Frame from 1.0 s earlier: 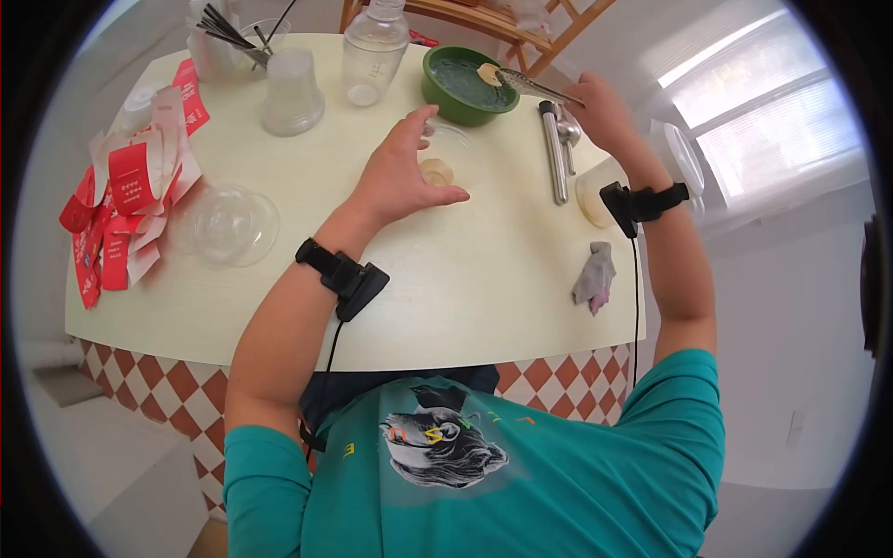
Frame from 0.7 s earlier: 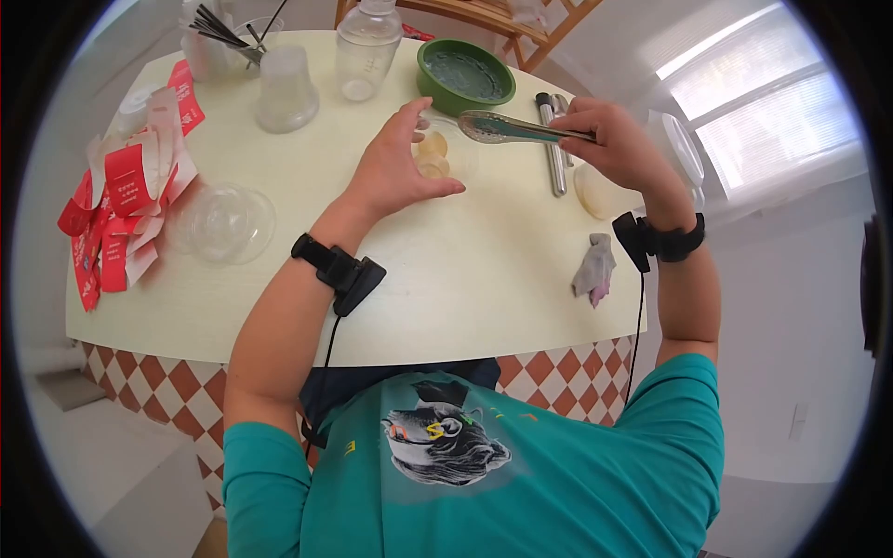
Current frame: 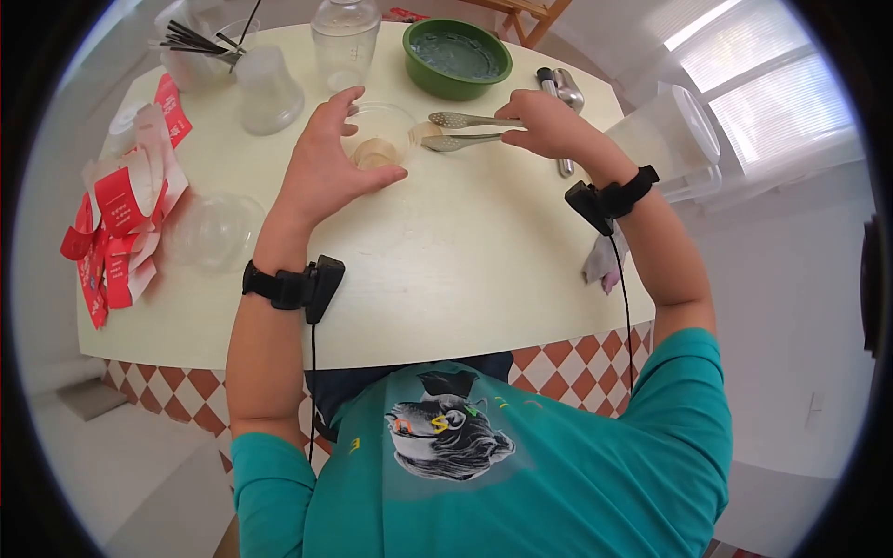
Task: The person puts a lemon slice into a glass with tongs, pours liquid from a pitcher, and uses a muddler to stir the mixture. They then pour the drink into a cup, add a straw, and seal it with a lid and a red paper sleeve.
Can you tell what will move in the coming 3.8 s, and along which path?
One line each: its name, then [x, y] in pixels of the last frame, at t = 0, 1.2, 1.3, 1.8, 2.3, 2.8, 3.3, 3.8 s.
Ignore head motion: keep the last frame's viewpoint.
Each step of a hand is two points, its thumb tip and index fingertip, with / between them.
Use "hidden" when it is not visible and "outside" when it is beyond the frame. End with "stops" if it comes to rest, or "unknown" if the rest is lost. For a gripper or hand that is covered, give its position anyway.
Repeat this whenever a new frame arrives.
metal tongs: [477, 130] [496, 45] [484, 47] [471, 49] [487, 60] stops
clear plastic cup with lemon slices: [380, 139] [379, 135] [381, 135] [381, 135] [379, 139] [373, 136] [278, 162] [224, 160]
gray cloth: [604, 261] [604, 261] [604, 261] [604, 261] [604, 261] [604, 261] [609, 251] [580, 254]
left hand: [401, 172]/[360, 92] [403, 172]/[361, 92] [400, 169]/[363, 91] [404, 170]/[369, 98] [401, 173]/[366, 96] [393, 167]/[357, 95] [296, 160]/[253, 111] [230, 147]/[194, 127]
right hand: [507, 134]/[498, 117] [514, 63]/[524, 55] [502, 61]/[516, 59] [485, 67]/[503, 67] [584, 175]/[592, 160] [576, 209]/[584, 196] [597, 261]/[617, 233] [562, 272]/[575, 226]

